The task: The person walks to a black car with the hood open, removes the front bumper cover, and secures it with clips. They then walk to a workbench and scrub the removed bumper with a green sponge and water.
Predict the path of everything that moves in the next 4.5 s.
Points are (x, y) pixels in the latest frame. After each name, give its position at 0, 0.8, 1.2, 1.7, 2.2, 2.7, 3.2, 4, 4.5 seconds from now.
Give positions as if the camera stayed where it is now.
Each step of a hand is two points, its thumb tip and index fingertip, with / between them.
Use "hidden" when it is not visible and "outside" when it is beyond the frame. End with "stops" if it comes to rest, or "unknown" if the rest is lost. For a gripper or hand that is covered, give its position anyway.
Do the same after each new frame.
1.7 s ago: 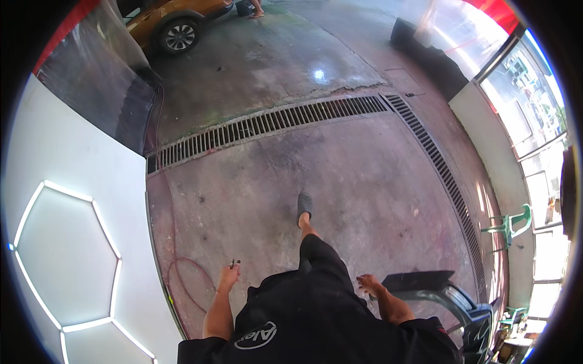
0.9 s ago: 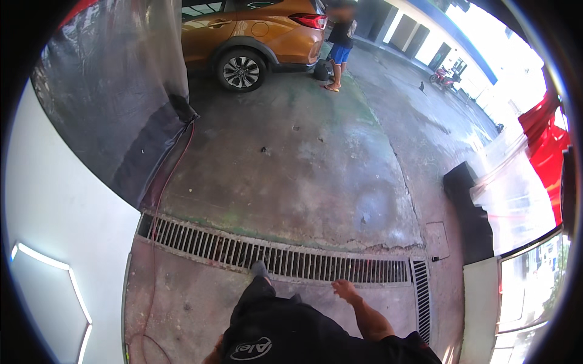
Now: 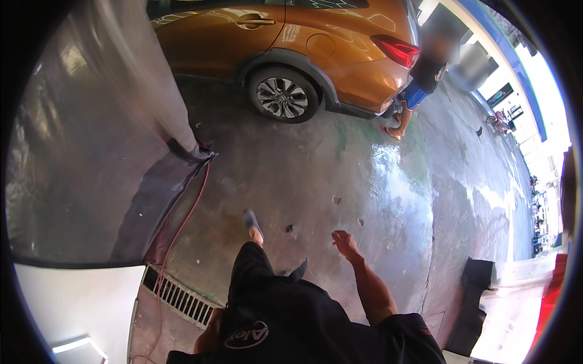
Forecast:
T-handle socket wrench: hidden (215, 92) (163, 96) (132, 108) (108, 114) (81, 136) (41, 147) (31, 150) (26, 155)
left hand: (227, 304)/(226, 310) (214, 94)/(215, 98) (165, 92)/(171, 95) (134, 107)/(136, 108) (108, 112)/(111, 111) (79, 138)/(81, 138) (42, 146)/(42, 146) (31, 152)/(31, 152) (25, 159)/(25, 162)
right hand: (332, 235)/(333, 235) (284, 123)/(287, 128) (227, 62)/(228, 64) (172, 62)/(176, 65) (116, 78)/(118, 79) (86, 92)/(89, 93) (77, 101)/(79, 101) (53, 118)/(55, 119) (38, 141)/(40, 141)

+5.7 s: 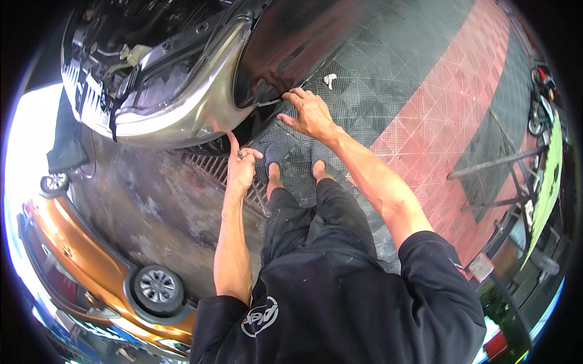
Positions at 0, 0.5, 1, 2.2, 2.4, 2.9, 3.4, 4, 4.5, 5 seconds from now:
T-handle socket wrench: (242, 155) (250, 150) (284, 173) (253, 255) (264, 263) (258, 268) (243, 263) (178, 271) (134, 259) (99, 226)
left hand: (251, 158)/(227, 134) (258, 154)/(231, 133) (261, 152)/(237, 132) (242, 251)/(237, 238) (249, 257)/(246, 245) (246, 265)/(244, 254) (240, 264)/(240, 255) (171, 267)/(173, 258) (128, 254)/(130, 247) (106, 227)/(109, 222)
right hand: (282, 117)/(285, 96) (285, 117)/(287, 96) (283, 116)/(285, 99) (229, 163)/(201, 141) (220, 169)/(192, 150) (185, 161)/(162, 143) (168, 165)/(155, 145) (124, 142)/(107, 124) (102, 133)/(104, 115) (88, 120)/(91, 107)

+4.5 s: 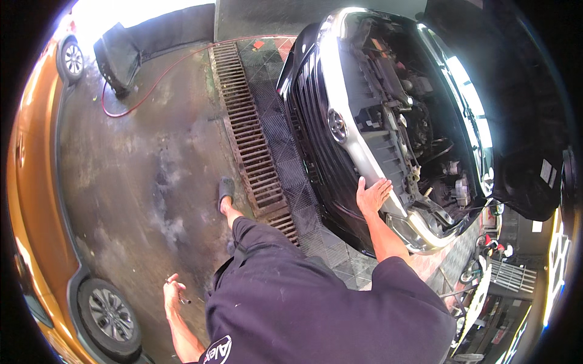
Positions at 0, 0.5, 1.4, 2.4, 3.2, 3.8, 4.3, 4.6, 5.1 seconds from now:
T-handle socket wrench: (181, 297) (178, 222) (218, 49) (295, 65) (293, 67) (293, 70) (290, 77) (295, 69) (293, 68)
left hand: (177, 285)/(176, 274) (158, 223)/(162, 219) (249, 42)/(256, 53) (323, 69)/(320, 84) (321, 69)/(320, 84) (320, 71)/(320, 83) (319, 74)/(315, 86) (322, 70)/(321, 83) (322, 70)/(320, 80)
right hand: (362, 179)/(386, 178) (343, 138)/(368, 145) (332, 132)/(340, 155) (360, 141)/(338, 144) (362, 142)/(341, 148) (365, 144)/(344, 150) (366, 144)/(347, 148) (361, 147)/(341, 150) (357, 140)/(338, 146)

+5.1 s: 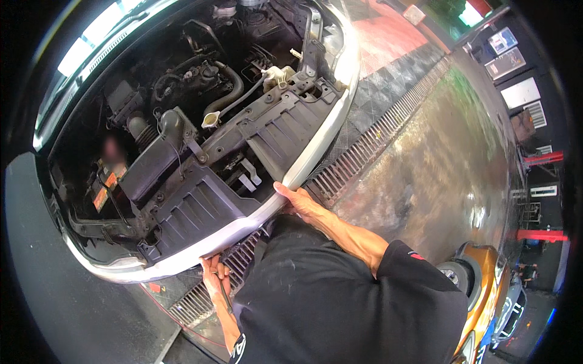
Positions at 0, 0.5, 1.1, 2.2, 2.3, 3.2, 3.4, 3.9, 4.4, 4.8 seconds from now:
T-handle socket wrench: (225, 291) (223, 291) (221, 287) hidden hidden (240, 280) (237, 282) (225, 277) (219, 284) (304, 247)
left hand: (198, 260)/(208, 250) (198, 261)/(208, 250) (194, 262)/(210, 252) (207, 256)/(222, 254) (208, 254)/(222, 252) (205, 249)/(217, 251) (203, 252)/(218, 250) (194, 251)/(208, 243) (197, 255)/(211, 247) (288, 220)/(304, 227)
right hand: (279, 186)/(277, 194) (279, 186)/(279, 194) (309, 132)/(308, 145) (315, 119)/(313, 123) (315, 117)/(314, 122) (315, 118)/(306, 127) (315, 133)/(314, 140) (281, 198)/(288, 188) (331, 200)/(329, 191) (415, 194)/(410, 197)

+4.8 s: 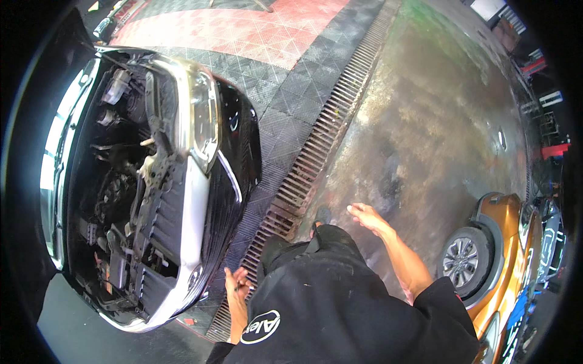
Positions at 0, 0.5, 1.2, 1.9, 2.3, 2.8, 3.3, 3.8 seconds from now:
T-handle socket wrench: (240, 288) (291, 99) outside outside outside outside stops
left hand: (222, 267)/(241, 268) (267, 88)/(283, 100) outside outside outside outside outside outside
right hand: (347, 207)/(351, 206) (316, 93)/(317, 96) (322, 20)/(329, 29) outside outside outside outside outside

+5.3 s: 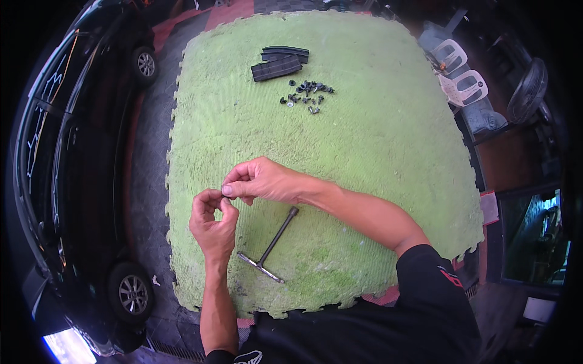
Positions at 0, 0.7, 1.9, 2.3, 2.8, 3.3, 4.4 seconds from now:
small black plastic clip: (224, 195) (229, 234) outside outside outside outside outside
left hand: (227, 200)/(218, 191) (236, 239)/(226, 233) outside outside outside outside outside
right hand: (225, 190)/(225, 192) (292, 95)/(291, 86) outside outside outside outside outside

